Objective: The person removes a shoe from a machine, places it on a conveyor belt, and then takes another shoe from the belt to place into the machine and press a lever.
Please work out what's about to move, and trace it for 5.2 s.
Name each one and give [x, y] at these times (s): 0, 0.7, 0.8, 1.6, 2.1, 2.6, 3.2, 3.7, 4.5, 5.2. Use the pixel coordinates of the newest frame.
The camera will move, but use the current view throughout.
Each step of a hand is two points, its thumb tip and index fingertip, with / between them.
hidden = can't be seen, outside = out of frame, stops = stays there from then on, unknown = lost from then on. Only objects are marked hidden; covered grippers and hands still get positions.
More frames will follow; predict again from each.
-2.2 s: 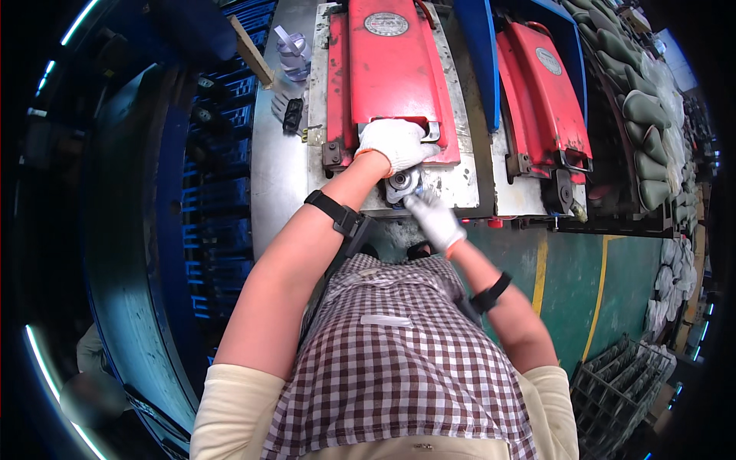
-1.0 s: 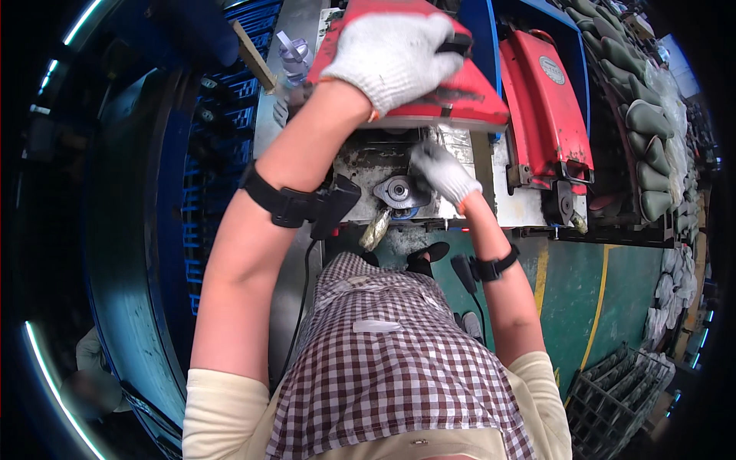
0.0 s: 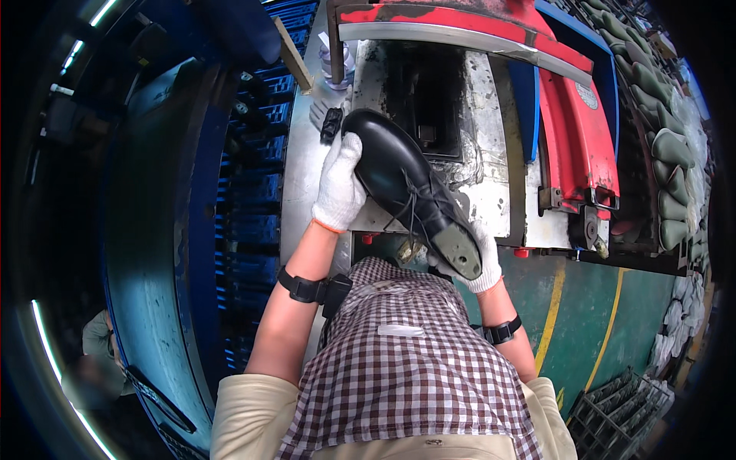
red press lid: [460, 25] [460, 25] [460, 25] [460, 25] [460, 25] [460, 25] [460, 25] [460, 25] [464, 80] [438, 103]
metal locking lever with taped handle: [408, 247] [408, 247] [408, 247] [408, 247] [408, 247] [408, 247] [408, 247] [408, 247] [408, 247] [434, 215]
black leather shoe on last: [408, 190] [392, 200] [381, 198] [264, 232] [237, 219] [236, 205] [236, 205] hidden hidden hidden
black leather shoe on last: hidden hidden hidden hidden hidden [236, 315] [283, 248] [451, 94] [457, 133] hidden
left hand: [340, 134]/[367, 126] [323, 164]/[331, 139] [314, 170]/[328, 147] [264, 226]/[267, 226] [240, 217]/[222, 230] [221, 313]/[231, 310] [274, 279]/[292, 255] [329, 114]/[280, 67] [508, 58]/[487, 53] [460, 179]/[445, 171]
right hand: [467, 225]/[444, 212] [461, 203]/[410, 213] [444, 192]/[394, 208] [422, 199]/[420, 187] [424, 198]/[422, 191] [430, 196]/[432, 192] [383, 224]/[381, 201] [422, 117]/[441, 91] [482, 174]/[493, 160] [415, 224]/[394, 224]

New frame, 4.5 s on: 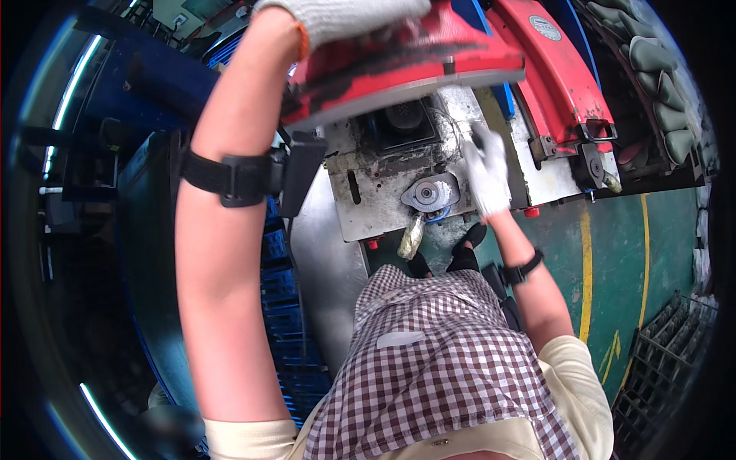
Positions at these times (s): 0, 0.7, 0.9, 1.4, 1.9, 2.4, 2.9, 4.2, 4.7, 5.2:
red press lid: [397, 58] [393, 88] [397, 87] [406, 74] stops
red press lid: [554, 75] [554, 75] [554, 75] [554, 75] [554, 75] [591, 25] [586, 6] [560, 2] stops
dark locking lever with taped handle: [596, 168] [596, 168] [596, 168] [592, 171] [594, 183] hidden hidden [595, 185] stops
black leather shoe on last: hidden hidden hidden hidden hidden [559, 86] [569, 100] [399, 193] [343, 250] [268, 275]
left hand: [424, 14]/[404, 19] [439, 160]/[422, 156] [437, 159]/[419, 155] [497, 141]/[497, 124] [563, 174]/[580, 153] [631, 47]/[635, 33] [600, 12]/outside [311, 178]/[342, 155] [324, 251]/[338, 230] [262, 268]/[261, 269]
right hand: [461, 147]/[471, 128] [408, 220]/[388, 225] [441, 220]/[434, 227] [608, 164]/[609, 164] [594, 212]/[594, 206] [546, 103]/[558, 82] [584, 106]/[574, 97] [448, 178]/[402, 204] [385, 237]/[373, 215] [471, 185]/[461, 167]

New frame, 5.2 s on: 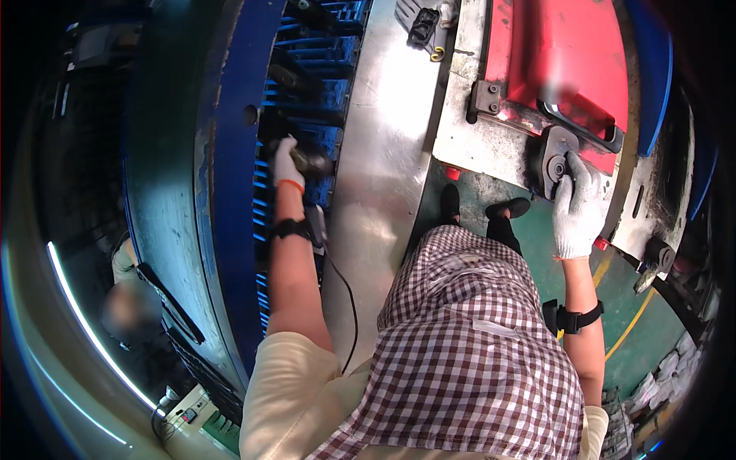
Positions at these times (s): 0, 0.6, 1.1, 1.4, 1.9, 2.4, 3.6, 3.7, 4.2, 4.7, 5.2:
red press lid: [563, 63] [563, 63] [563, 63] [563, 63] [563, 63] [563, 63] [563, 63] [563, 63] [563, 63] [563, 63] [565, 19]
red press lid: hidden hidden hidden hidden hidden hidden [701, 149] [694, 141] [683, 139] [706, 170] [706, 170]
metal locking lever with taped handle: [557, 164] [557, 164] [557, 164] [557, 164] [557, 164] [557, 164] [557, 164] [557, 164] [557, 164] [557, 164] [525, 162]
dark locking lever with taped handle: [655, 262] [655, 262] [655, 262] [655, 262] [655, 262] [655, 262] [655, 262] [655, 262] [651, 260] [668, 273] [668, 273]
black leather shoe on last: [297, 147] [287, 127] [287, 127] [287, 127] hidden hidden hidden hidden hidden hidden hidden
black leather shoe on last: hidden [268, 245] [271, 251] [313, 233] [616, 114] [672, 138] hidden hidden hidden hidden hidden
left hand: [292, 137]/[289, 137] [272, 236]/[258, 258] [258, 254]/[268, 246] [298, 256]/[308, 244] [606, 210]/[586, 128] unknown
right hand: [570, 178]/[572, 154] [582, 182]/[585, 158] [581, 179]/[585, 157] [569, 183]/[575, 161] [612, 231]/[641, 154] [668, 159]/[681, 142] [647, 272]/[652, 271] [630, 284]/[627, 275] [649, 293]/[643, 289] [639, 260]/[632, 264] [508, 179]/[512, 170]

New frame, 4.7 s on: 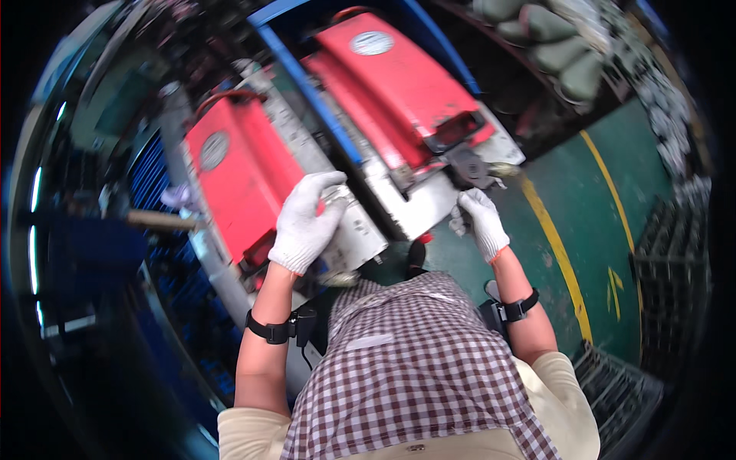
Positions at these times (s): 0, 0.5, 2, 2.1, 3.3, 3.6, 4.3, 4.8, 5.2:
red press lid: [247, 178] [261, 172] stops
metal locking lever with taped handle: [328, 276] [318, 260] stops
left hand: [338, 200]/[338, 178] [313, 227]/[301, 226] [324, 218]/[313, 221] stops
right hand: [460, 194]/[460, 201] [336, 267]/[339, 257] [338, 259]/[343, 245] [337, 259]/[343, 245] [338, 255]/[343, 237] [338, 256]/[342, 239] [339, 255]/[344, 238] [339, 258]/[342, 247] [335, 256]/[340, 248]

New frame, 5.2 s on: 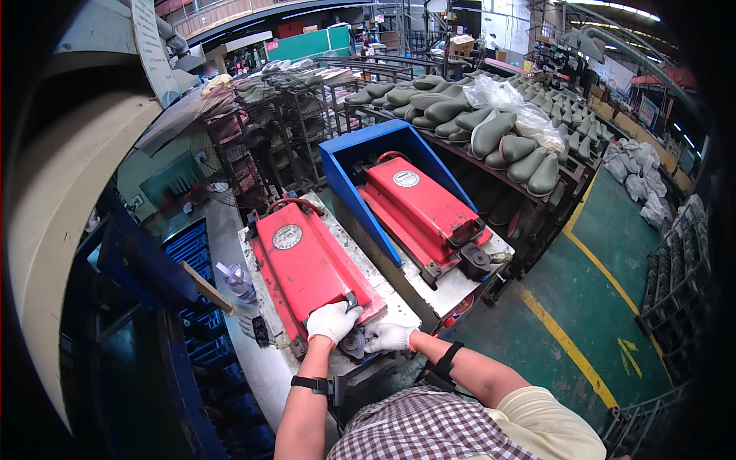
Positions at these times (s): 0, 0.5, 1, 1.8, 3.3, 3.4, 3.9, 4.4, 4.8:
red press lid: [311, 265] [312, 265] [310, 267] [302, 259] [282, 228] stops
metal locking lever with taped handle: [355, 340] [356, 340] [356, 342] [352, 370] stops
black leather shoe on last: hidden hidden hidden hidden [369, 332] [369, 330] [361, 324] [366, 315] [364, 314]
right hand: [364, 350]/[367, 346] [365, 346]/[371, 347] [364, 349]/[373, 350] [358, 347]/[359, 352] [409, 373]/[400, 355] [410, 372]/[398, 358] [410, 317]/[380, 328] [404, 320]/[377, 325] [398, 318]/[371, 326]

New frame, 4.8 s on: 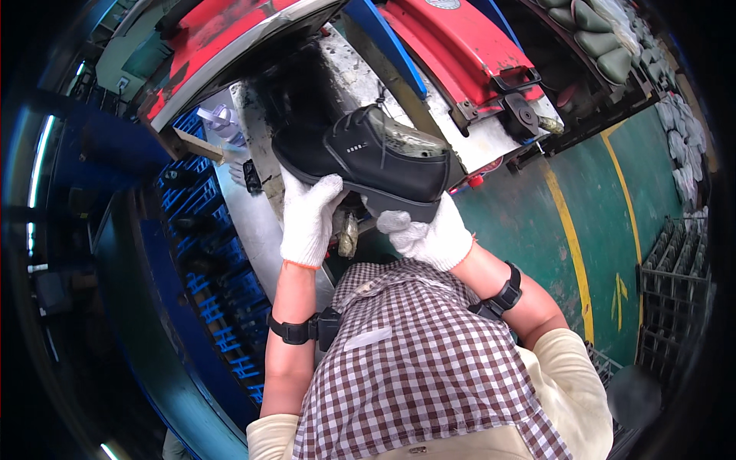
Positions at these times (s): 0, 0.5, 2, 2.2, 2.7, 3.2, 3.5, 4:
black leather shoe on last: [366, 159] [369, 158] [200, 285] [210, 277] stops
black leather shoe on last: hidden hidden hidden [250, 371] [257, 363] [260, 357] [255, 358] [267, 295]
left hand: [336, 177]/[318, 141] [342, 186]/[335, 150] [214, 289]/[200, 305] [222, 284]/[208, 300] [245, 369]/[250, 357] [262, 358]/[266, 354] [252, 355]/[258, 350] [269, 331]/[277, 295]
right hand: [416, 168]/[377, 175] [416, 157]/[373, 161] [340, 205]/[329, 198] [347, 201]/[332, 192] [346, 194]/[336, 187] [348, 194]/[337, 188] [346, 194]/[335, 190] [312, 269]/[290, 246]

